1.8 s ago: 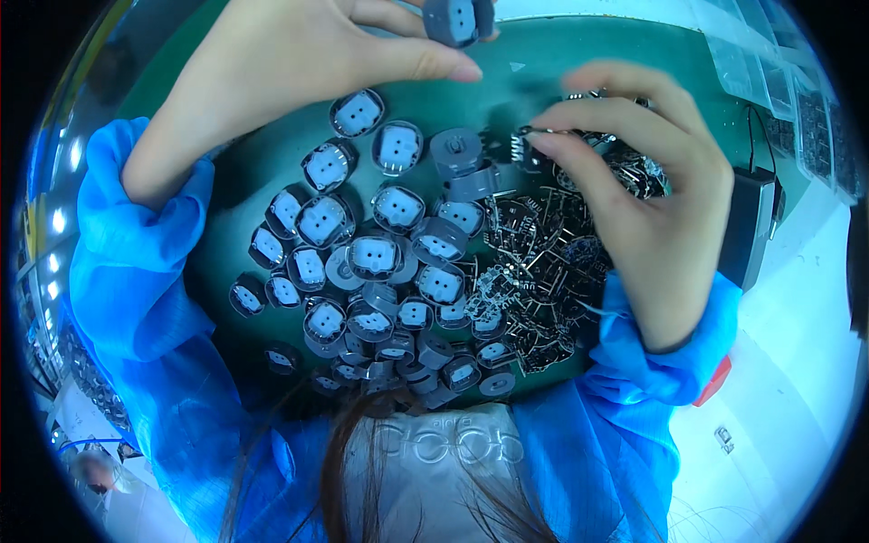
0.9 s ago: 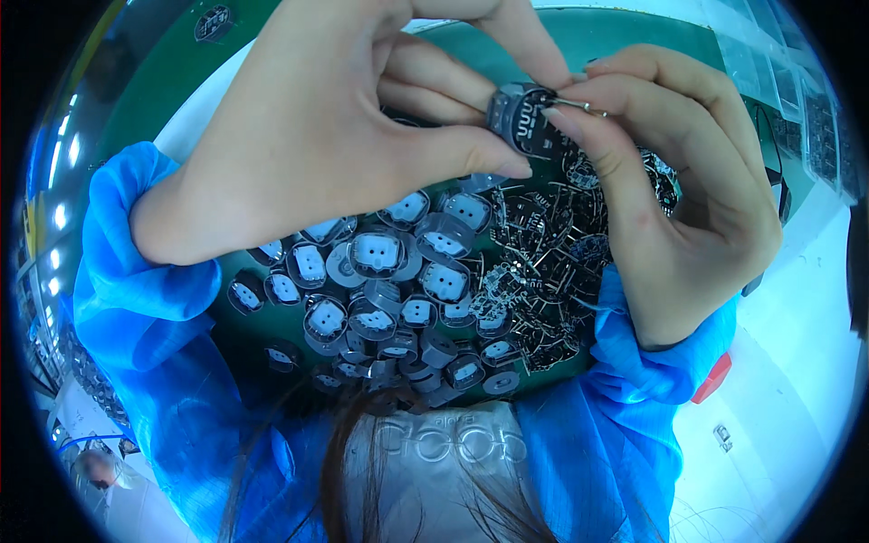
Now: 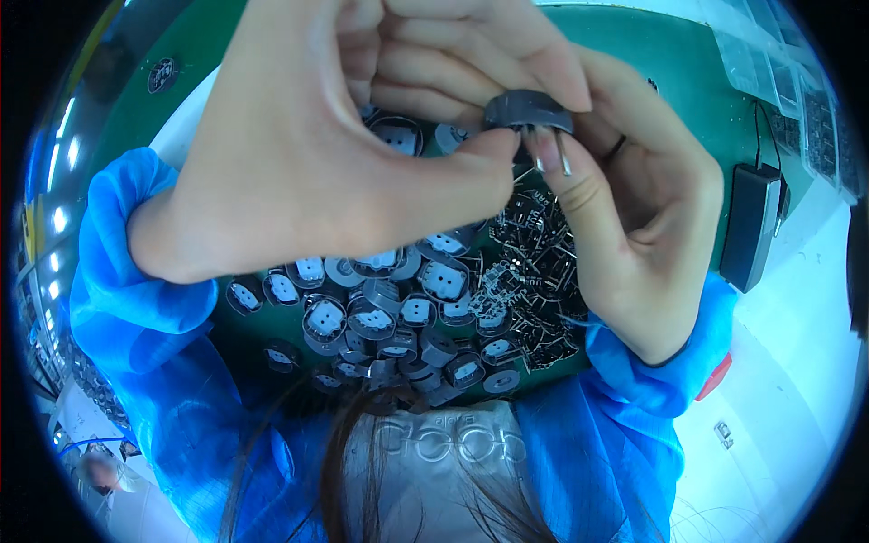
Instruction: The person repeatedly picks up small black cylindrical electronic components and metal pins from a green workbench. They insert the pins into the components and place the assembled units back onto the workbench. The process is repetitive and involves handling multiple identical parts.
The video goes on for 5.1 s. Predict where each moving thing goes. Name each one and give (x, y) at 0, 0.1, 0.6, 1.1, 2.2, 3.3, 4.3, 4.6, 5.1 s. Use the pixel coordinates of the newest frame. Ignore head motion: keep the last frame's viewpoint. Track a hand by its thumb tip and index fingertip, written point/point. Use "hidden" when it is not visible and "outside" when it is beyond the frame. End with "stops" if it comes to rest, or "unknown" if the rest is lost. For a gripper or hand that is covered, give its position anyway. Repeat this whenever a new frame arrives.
gray round plastic housing: (528, 111) (525, 116) (535, 74) hidden (245, 2) (245, 2) (245, 2) (245, 2) hidden
gray round plastic housing: (458, 136) (458, 136) (458, 136) (458, 136) (524, 137) (459, 6) (303, 1) (250, 12) (250, 12)
gray round plastic housing: (395, 137) (395, 137) (395, 137) (395, 137) (395, 137) (395, 137) (452, 94) (504, 118) (509, 130)
black circuit board with metal pins: (535, 132) (531, 138) (544, 81) hidden (245, 2) (245, 2) (245, 2) (245, 2) hidden
black circuit board with metal pins: hidden hidden hidden (550, 157) (543, 143) (464, 9) (301, 2) (250, 12) (250, 12)
black circuit board with metal pins: hidden hidden hidden hidden hidden hidden (548, 126) (512, 119) (518, 135)
left hand: (446, 134)/(529, 78) (434, 140)/(518, 78) (515, 107)/(536, 50) outside (488, 165)/(523, 79) outside (427, 120)/(471, 68) (468, 160)/(510, 89) (464, 171)/(514, 105)
right hand: (545, 128)/(538, 45) (559, 131)/(555, 55) (601, 82)/(563, 31) (567, 172)/(561, 145) (569, 123)/(582, 93) (603, 70)/(595, 33) (561, 122)/(558, 58) (551, 116)/(555, 89) (550, 126)/(548, 98)

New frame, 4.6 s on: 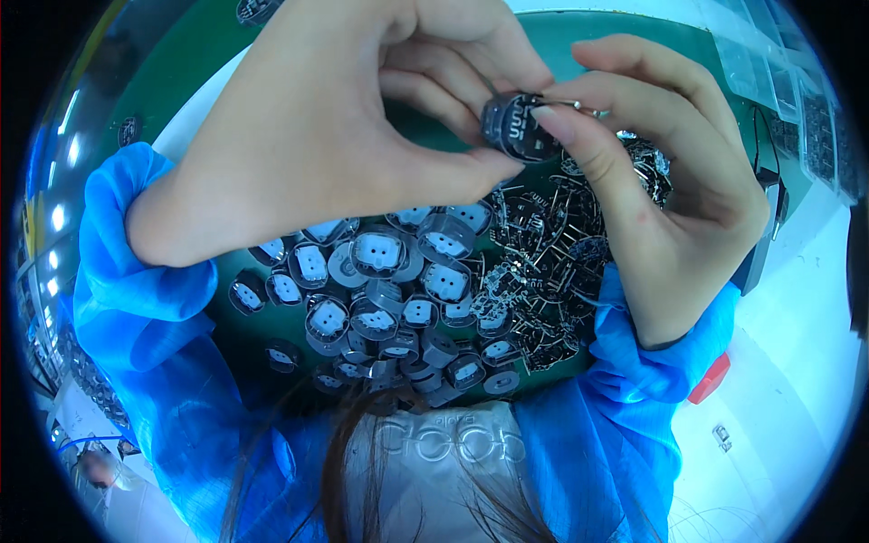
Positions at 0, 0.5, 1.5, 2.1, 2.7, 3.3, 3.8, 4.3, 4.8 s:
gray round plastic housing: (513, 125) (519, 138) hidden hidden hidden (208, 22) (208, 22) (208, 22) hidden
gray round plastic housing: (495, 172) (495, 172) (495, 172) (495, 172) (553, 100) (545, 109) (542, 123) (553, 92) (517, 7)
black circuit board with metal pins: (530, 129) (530, 143) hidden hidden hidden (208, 22) (208, 22) (208, 22) hidden
black circuit board with metal pins: hidden hidden hidden (635, 104) (613, 101) (561, 116) (558, 129) (560, 107) (523, 10)
left hand: (473, 165)/(517, 94) (469, 176)/(521, 111) outside (463, 166)/(538, 100) (518, 150)/(561, 87) (519, 144)/(558, 79) (498, 156)/(541, 89) (480, 118)/(524, 67) (489, 14)/outside
right hand: (558, 122)/(563, 95) (557, 132)/(556, 104) (517, 217)/(534, 192) (662, 91)/(637, 79) (625, 118)/(630, 72) (593, 118)/(604, 85) (579, 130)/(604, 107) (563, 117)/(582, 49) (637, 97)/(636, 61)

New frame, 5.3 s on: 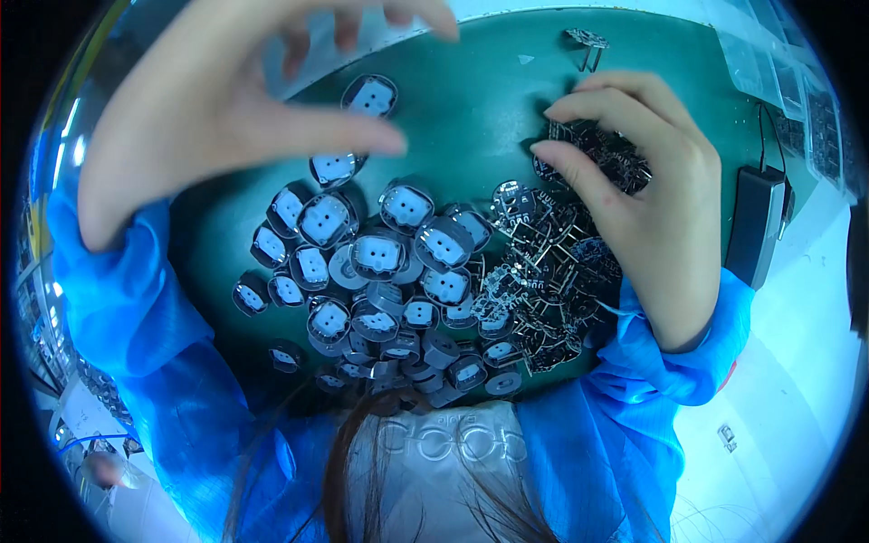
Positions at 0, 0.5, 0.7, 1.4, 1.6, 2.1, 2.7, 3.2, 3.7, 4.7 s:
gray round plastic housing: outside (241, 8) (241, 8) (241, 8) (241, 8) (241, 8) (241, 8) hidden hidden hidden
gray round plastic housing: (369, 98) (445, 88) (480, 141) (487, 134) (493, 124) (491, 112) (487, 78) (442, 13) (233, 19) (233, 19)
gray round plastic housing: (334, 164) (334, 164) (334, 164) (334, 164) (334, 164) (334, 164) (334, 164) (334, 164) (334, 164) (470, 135)
black circuit board with metal pins: outside (241, 8) (241, 8) (241, 8) (241, 8) (241, 8) (241, 8) hidden hidden hidden
black circuit board with metal pins: hidden (517, 132) (481, 150) (499, 138) (499, 131) (499, 129) (495, 100) (449, 17) (233, 19) (233, 19)
black circuit board with metal pins: hidden hidden hidden hidden hidden hidden hidden hidden (562, 71) (516, 142)
left hand: (346, 61)/(407, 4) (426, 109)/(482, 39) (451, 179)/(486, 91) (448, 179)/(474, 114) (433, 171)/(470, 105) (428, 163)/(455, 62) (484, 120)/(481, 2) (366, 15)/outside (294, 131)/(361, 128) (440, 185)/(471, 104)
right hand: (562, 139)/(574, 109) (542, 121)/(549, 73) (523, 135)/(557, 76) (540, 129)/(556, 82) (516, 106)/(537, 53) (518, 122)/(524, 36) (521, 103)/(532, 50) (531, 66)/(540, 4) (575, 79)/(556, 45) (535, 143)/(450, 105)

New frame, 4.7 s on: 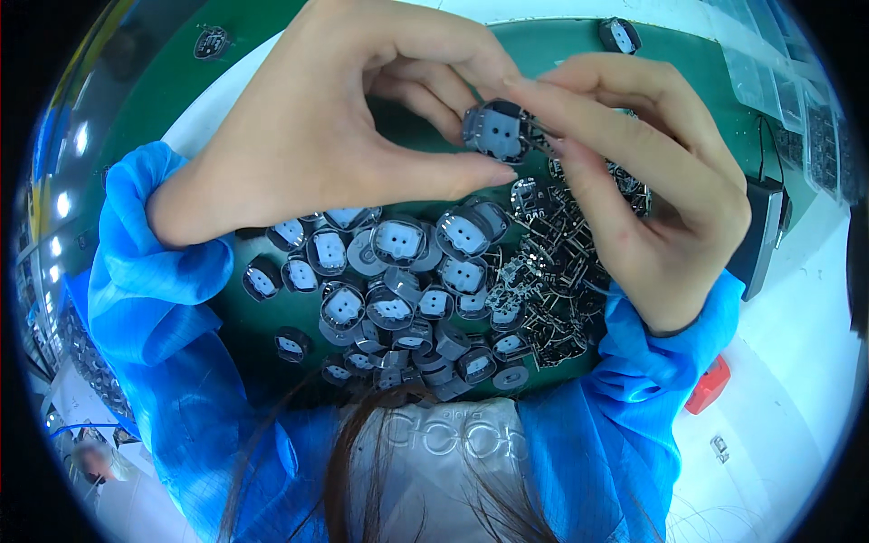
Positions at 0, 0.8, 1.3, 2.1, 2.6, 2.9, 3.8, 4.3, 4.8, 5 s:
gray round plastic housing: (496, 132) (497, 153) (498, 147) (487, 116) (514, 128) hidden hidden (261, 6) stops
gray round plastic housing: (619, 35) (619, 35) (619, 35) (619, 35) (619, 35) (619, 35) (574, 71) (557, 124) stops
black circuit board with metal pins: (542, 138) (507, 159) (508, 156) (495, 135) (513, 136) hidden hidden (261, 6) stops
black circuit board with metal pins: hidden hidden hidden hidden hidden hidden (692, 84) (565, 128) (566, 135) (561, 131)
left hand: (465, 177)/(499, 103) (467, 192)/(491, 129) (447, 169)/(475, 115) (455, 145)/(495, 90) (463, 162)/(521, 92) outside (548, 81)/(566, 47) (530, 163)/(558, 91) (518, 169)/(538, 107) (518, 164)/(542, 117)
right hand: (557, 142)/(486, 101) (542, 144)/(552, 114) (524, 170)/(503, 105) (517, 125)/(502, 79) (523, 127)/(517, 60) (630, 89)/(648, 50) (700, 97)/(688, 42) (583, 129)/(590, 91) (594, 127)/(603, 103) (589, 125)/(586, 98)

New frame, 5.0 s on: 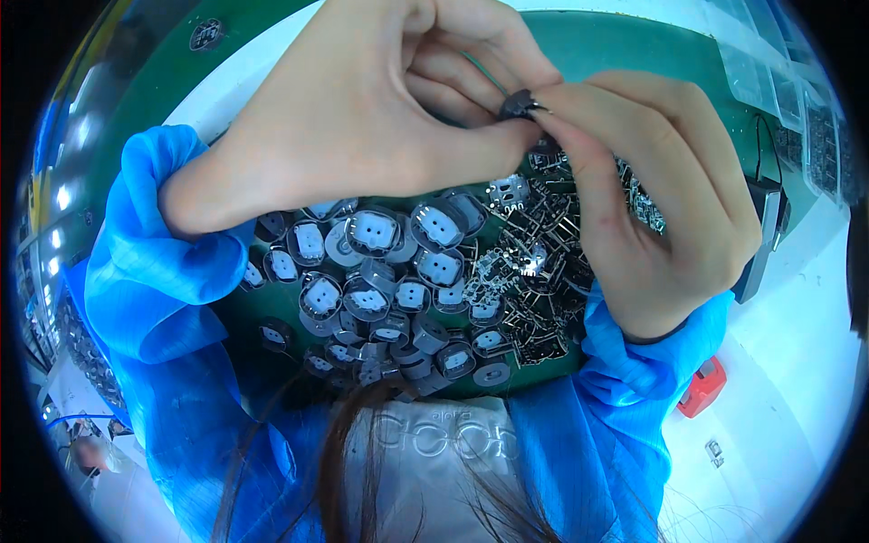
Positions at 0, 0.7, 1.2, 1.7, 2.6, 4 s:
gray round plastic housing: (437, 224) (437, 224) (437, 224) (476, 85) (531, 124) hidden
black circuit board with metal pins: hidden (543, 155) (540, 156) (519, 104) (547, 129) hidden
left hand: (493, 155)/(517, 107) outside (407, 235)/(457, 174) (468, 143)/(520, 74) (510, 170)/(541, 97) outside
right hand: (567, 114)/(560, 85) (582, 169)/(588, 124) (578, 182)/(577, 147) (562, 133)/(571, 100) (590, 111)/(621, 85) (523, 157)/(497, 126)

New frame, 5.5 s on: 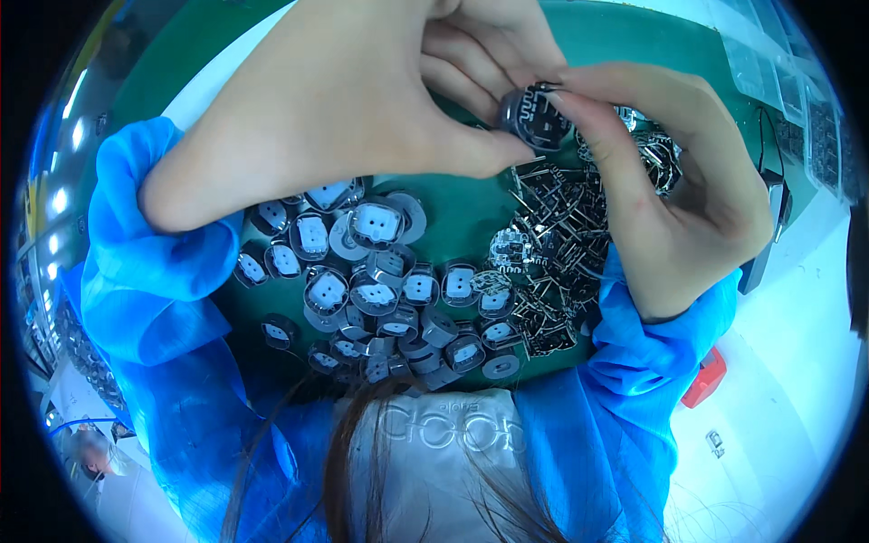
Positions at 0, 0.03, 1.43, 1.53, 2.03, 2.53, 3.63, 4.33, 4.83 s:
gray round plastic housing: (531, 117) (533, 117) hidden hidden hidden hidden (191, 43) stops
gray round plastic housing: (479, 216) (479, 216) (479, 216) (479, 216) (451, 152) (517, 100) (538, 74) (579, 70) (571, 104)
black circuit board with metal pins: (545, 118) (546, 118) hidden hidden hidden hidden (191, 43) stops
black circuit board with metal pins: hidden hidden (510, 144) (510, 144) (556, 133) (537, 108) (549, 92) (578, 85) (576, 112)
left hand: (499, 156)/(541, 90) (501, 157)/(539, 90) outside outside (416, 172)/(470, 112) (508, 160)/(554, 92) (509, 118)/(561, 53) (524, 114)/(588, 41) (549, 168)/(630, 97)
right hand: (574, 106)/(587, 71) (577, 106)/(590, 74) (543, 125)/(549, 83) (512, 152)/(520, 109) (556, 142)/(538, 78) (575, 110)/(576, 80) (560, 81)/(573, 25) (571, 98)/(564, 16) (596, 112)/(547, 55)

